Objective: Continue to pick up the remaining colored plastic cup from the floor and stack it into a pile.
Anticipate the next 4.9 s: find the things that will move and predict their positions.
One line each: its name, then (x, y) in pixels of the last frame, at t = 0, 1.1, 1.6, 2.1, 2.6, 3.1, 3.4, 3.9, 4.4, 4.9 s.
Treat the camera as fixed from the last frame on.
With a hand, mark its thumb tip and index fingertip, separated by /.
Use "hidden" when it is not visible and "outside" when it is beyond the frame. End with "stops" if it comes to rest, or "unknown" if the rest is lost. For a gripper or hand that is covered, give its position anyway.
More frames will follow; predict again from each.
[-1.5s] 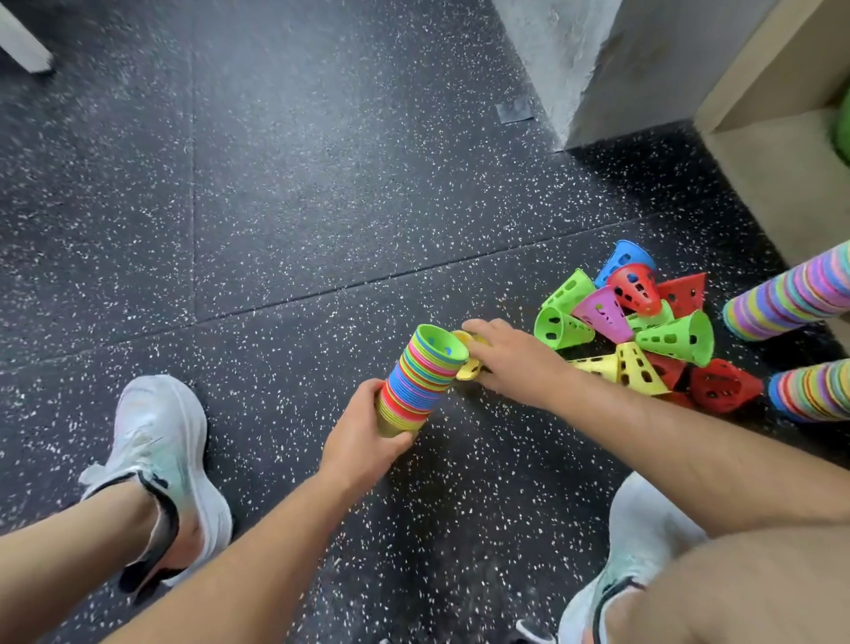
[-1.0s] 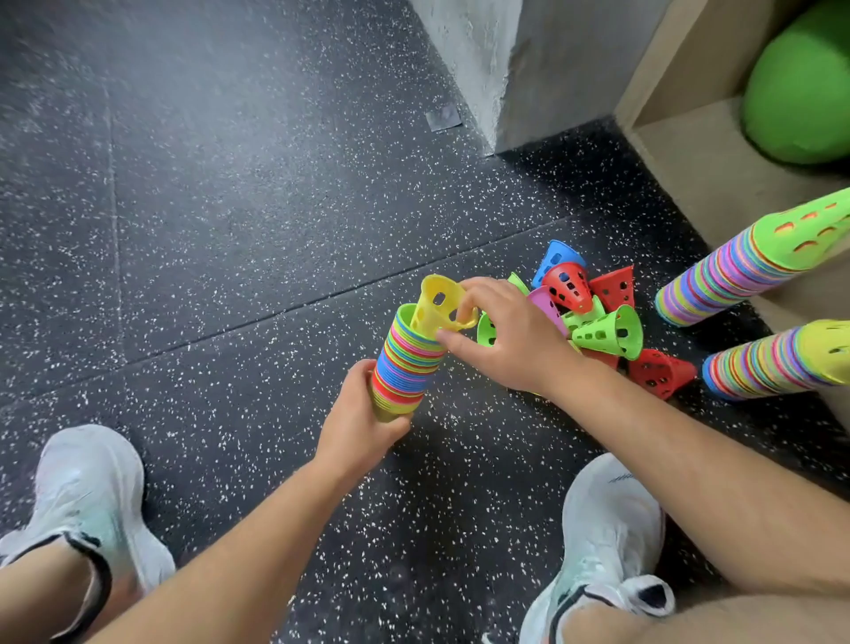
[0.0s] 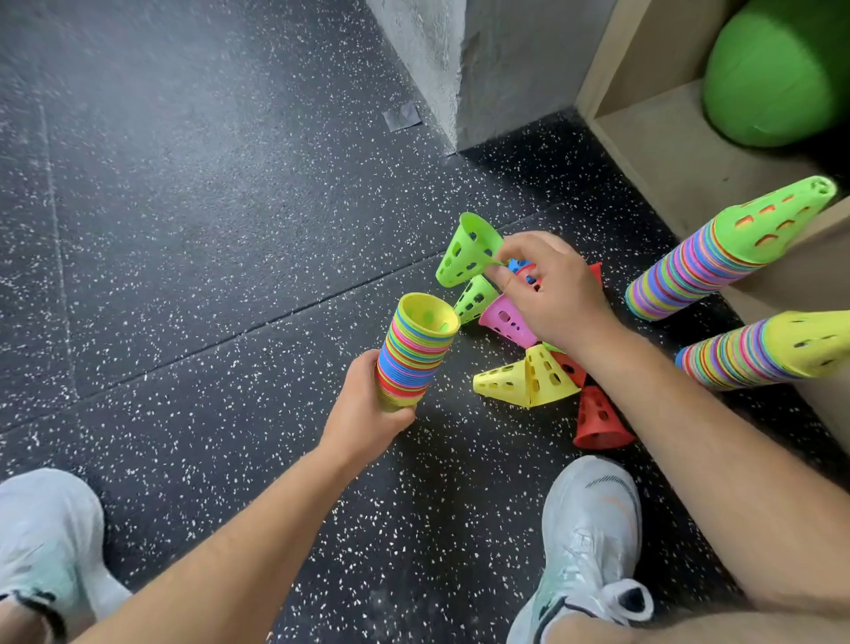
multicolored cup stack with wide blue band: (413, 352) (418, 338) (424, 339) (424, 339) (430, 393) (418, 423) (420, 429) (410, 411) (393, 388) (430, 369)
green perforated cup: (469, 251) (434, 300) hidden hidden hidden hidden hidden hidden hidden hidden
green perforated cup: (474, 299) (482, 245) (444, 303) (442, 300) hidden hidden hidden hidden hidden hidden
pink perforated cup: (507, 320) (507, 320) (497, 326) (494, 263) (454, 350) (443, 378) (460, 390) hidden hidden hidden
yellow perforated cup: (505, 384) (505, 384) (505, 384) (505, 384) (505, 386) (492, 361) (469, 365) (431, 365) (410, 343) hidden
red perforated cup: (529, 277) (529, 277) (529, 277) (529, 277) (529, 277) (529, 277) (529, 277) (529, 277) (469, 308) (451, 328)
yellow perforated cup: (547, 377) (547, 377) (547, 377) (547, 377) (547, 377) (547, 377) (547, 377) (547, 377) (547, 377) (531, 384)
left hand: (408, 409)/(388, 358) (413, 391)/(395, 346) (415, 394)/(396, 347) (415, 396)/(398, 349) (419, 454)/(402, 405) (408, 484)/(393, 440) (411, 491)/(392, 443) (399, 477)/(382, 425) (385, 454)/(367, 405) (428, 421)/(411, 371)
right hand: (492, 267)/(496, 266) (512, 245)/(504, 219) (504, 313)/(492, 295) (530, 264)/(522, 258) (507, 387)/(536, 384) (526, 370)/(524, 370) (510, 375)/(509, 362) (466, 360)/(449, 328) (451, 320)/(473, 312) (438, 364)/(452, 299)

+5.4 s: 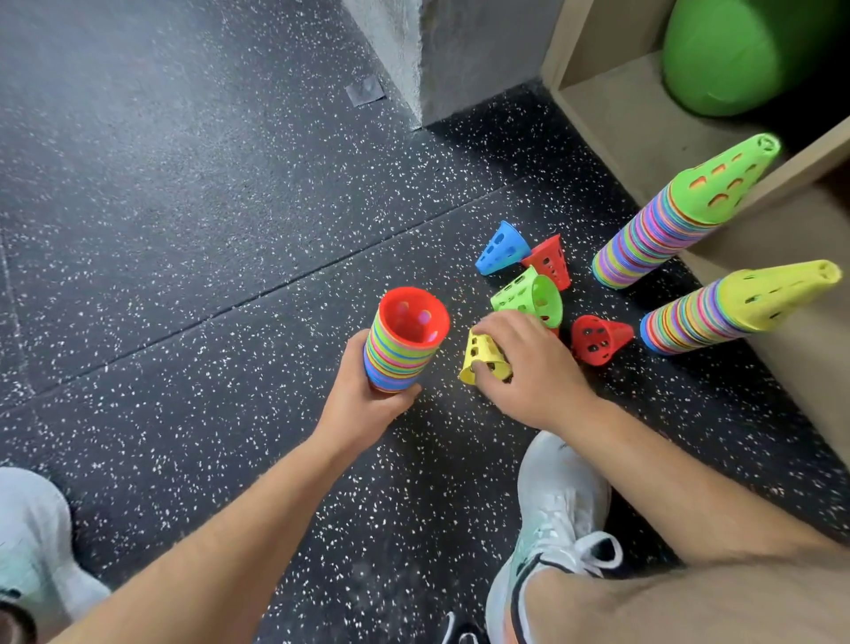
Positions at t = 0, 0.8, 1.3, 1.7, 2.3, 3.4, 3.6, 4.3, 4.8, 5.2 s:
multicolored cup stack with wide blue band: (401, 345) (409, 352) (415, 353) (418, 351) (416, 340) (423, 339) (425, 337) (427, 335) (427, 331) (424, 337)
yellow perforated cup: (483, 359) (476, 283) (433, 330) (435, 329) hidden hidden hidden hidden hidden hidden
green perforated cup: (530, 297) (524, 299) (521, 301) (514, 273) (434, 314) hidden hidden hidden hidden hidden
blue perforated cup: (502, 248) (502, 248) (502, 248) (502, 248) (500, 249) (445, 310) (447, 309) hidden hidden hidden
green perforated cup: (512, 303) (512, 303) (512, 303) (512, 303) (512, 303) (521, 298) (517, 290) (451, 304) (450, 301) hidden
red perforated cup: (550, 262) (550, 262) (550, 262) (550, 262) (550, 262) (550, 262) (550, 262) (529, 264) (514, 266) (470, 294)
right hand: (475, 360)/(478, 326) (457, 295)/(492, 245) (499, 320)/(537, 265) (505, 279)/(529, 231) (506, 242)/(525, 224) (531, 292)/(546, 277) (532, 287)/(530, 286) (484, 304)/(477, 275) (510, 295)/(529, 285) (467, 328)/(484, 286)

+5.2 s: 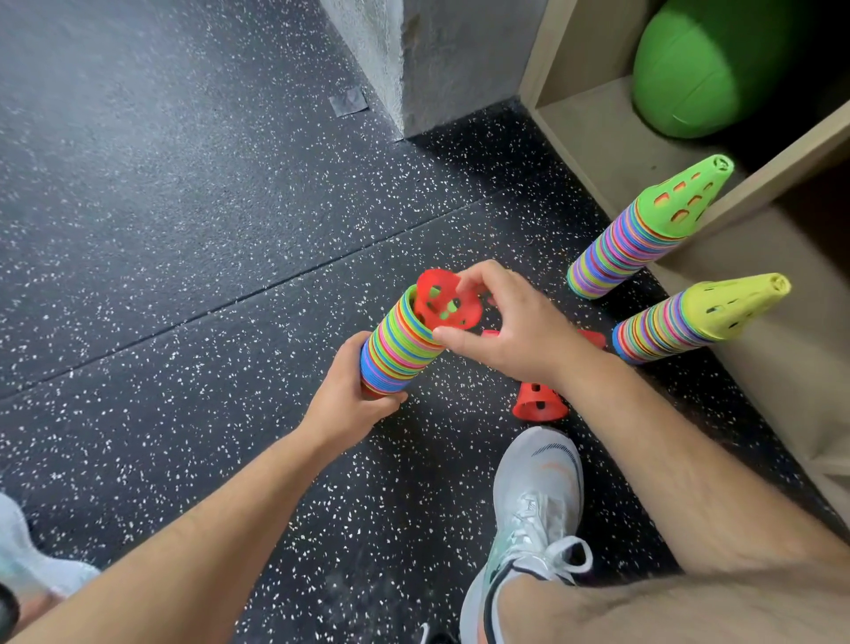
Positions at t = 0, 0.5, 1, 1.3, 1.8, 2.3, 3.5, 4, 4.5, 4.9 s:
multicolored cup stack with wide blue band: (401, 344) (420, 355) (420, 353) (433, 370) (433, 371) (425, 362) (427, 360) (423, 360) (419, 358) (408, 350)
red perforated cup: (445, 300) (457, 332) (445, 333) hidden hidden hidden hidden hidden hidden hidden
red perforated cup: (503, 348) (501, 349) (487, 317) (473, 354) (474, 355) (453, 341) hidden hidden hidden hidden
red perforated cup: (538, 401) (538, 401) (538, 401) (538, 401) (524, 391) (504, 354) (472, 344) (467, 341) hidden hidden
red perforated cup: (594, 339) (594, 339) (594, 339) (594, 339) (594, 339) (594, 339) (555, 342) (517, 286) (460, 325) (447, 311)
left hand: (402, 397)/(382, 341) (404, 406)/(394, 350) (404, 406)/(391, 346) (409, 417)/(403, 359) (408, 418)/(404, 359) (406, 414)/(395, 353) (406, 412)/(396, 352) (404, 413)/(394, 353) (408, 408)/(394, 349) (387, 412)/(371, 364)
right hand: (441, 333)/(459, 293) (505, 370)/(506, 330) (459, 312)/(474, 293) (501, 324)/(513, 306) (529, 371)/(526, 365) (503, 334)/(486, 302) (540, 370)/(552, 321) (516, 276)/(522, 247) (445, 344)/(445, 292) (431, 329)/(432, 276)

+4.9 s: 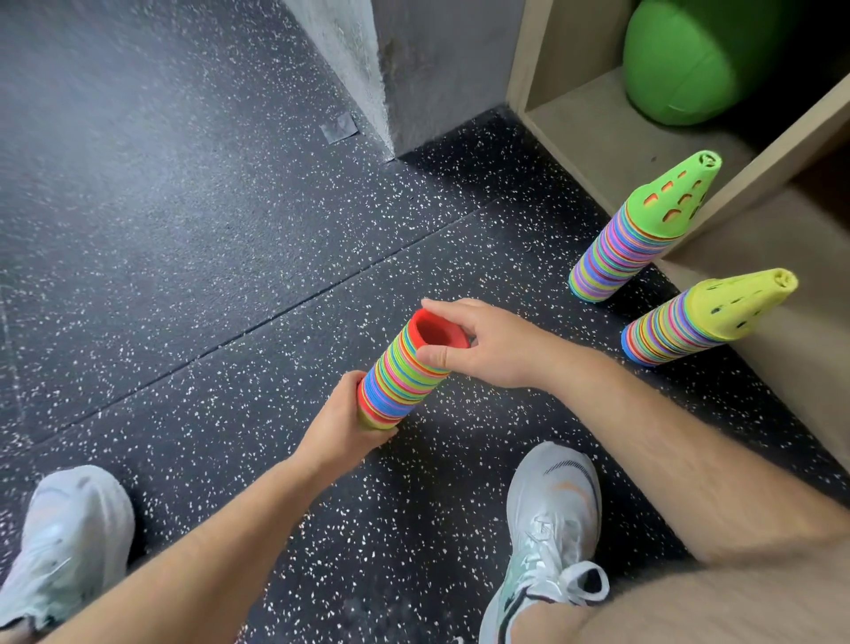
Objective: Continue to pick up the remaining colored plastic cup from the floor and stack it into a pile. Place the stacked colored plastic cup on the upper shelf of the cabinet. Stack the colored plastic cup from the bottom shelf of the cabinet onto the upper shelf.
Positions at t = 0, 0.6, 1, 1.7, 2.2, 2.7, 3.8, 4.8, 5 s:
multicolored cup stack with wide blue band: (405, 372) (396, 320) hidden hidden hidden hidden hidden hidden hidden
red perforated cup: (438, 332) (446, 264) hidden hidden hidden hidden hidden hidden hidden
left hand: (392, 432)/(373, 386) (382, 391)/(363, 336) (359, 175)/(373, 6) unknown
right hand: (420, 353)/(421, 298) (432, 287)/(427, 233) unknown

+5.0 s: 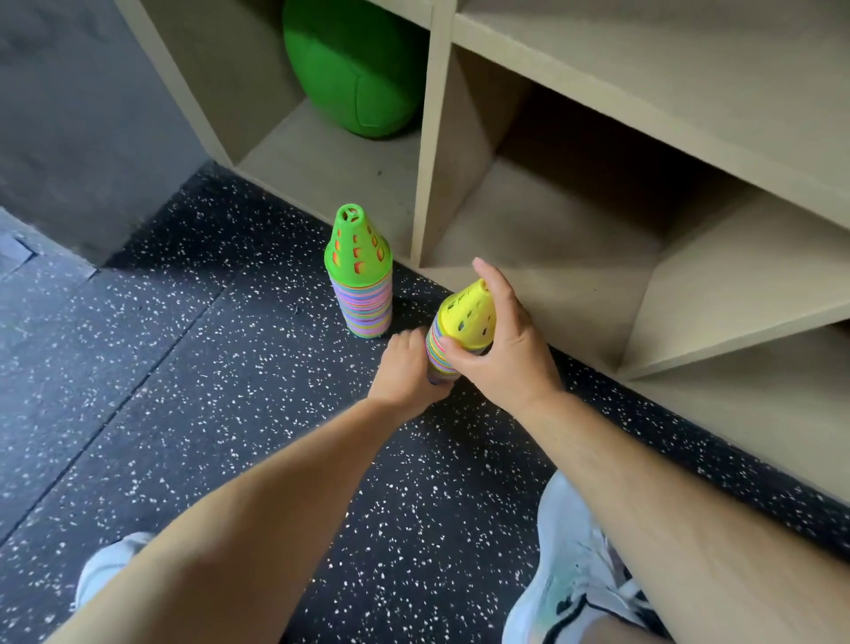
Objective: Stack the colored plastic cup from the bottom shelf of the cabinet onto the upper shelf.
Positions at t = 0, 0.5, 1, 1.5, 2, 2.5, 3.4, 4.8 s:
striped cup stack with yellow tip: (460, 335) (474, 299) hidden hidden hidden hidden hidden hidden
left hand: (449, 382)/(427, 344) (465, 403)/(433, 337) unknown
right hand: (446, 341)/(478, 263) (453, 302)/(534, 145) unknown

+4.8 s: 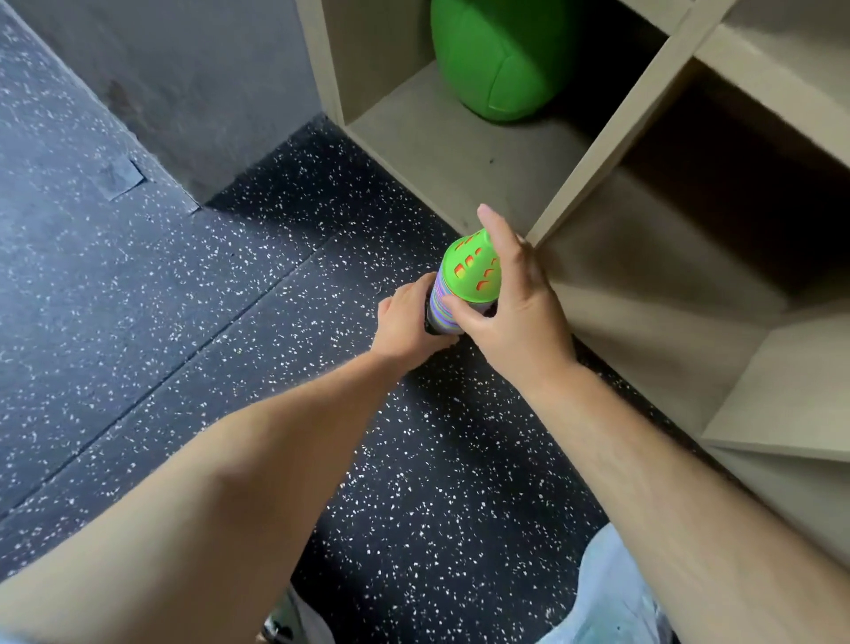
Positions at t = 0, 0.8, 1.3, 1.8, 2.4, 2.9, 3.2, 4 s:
striped cup stack with green tip: (464, 279) (530, 249) hidden hidden hidden hidden hidden hidden
left hand: (459, 335)/(444, 289) (478, 357)/(463, 296) unknown
right hand: (452, 299)/(487, 214) (502, 255)/outside unknown

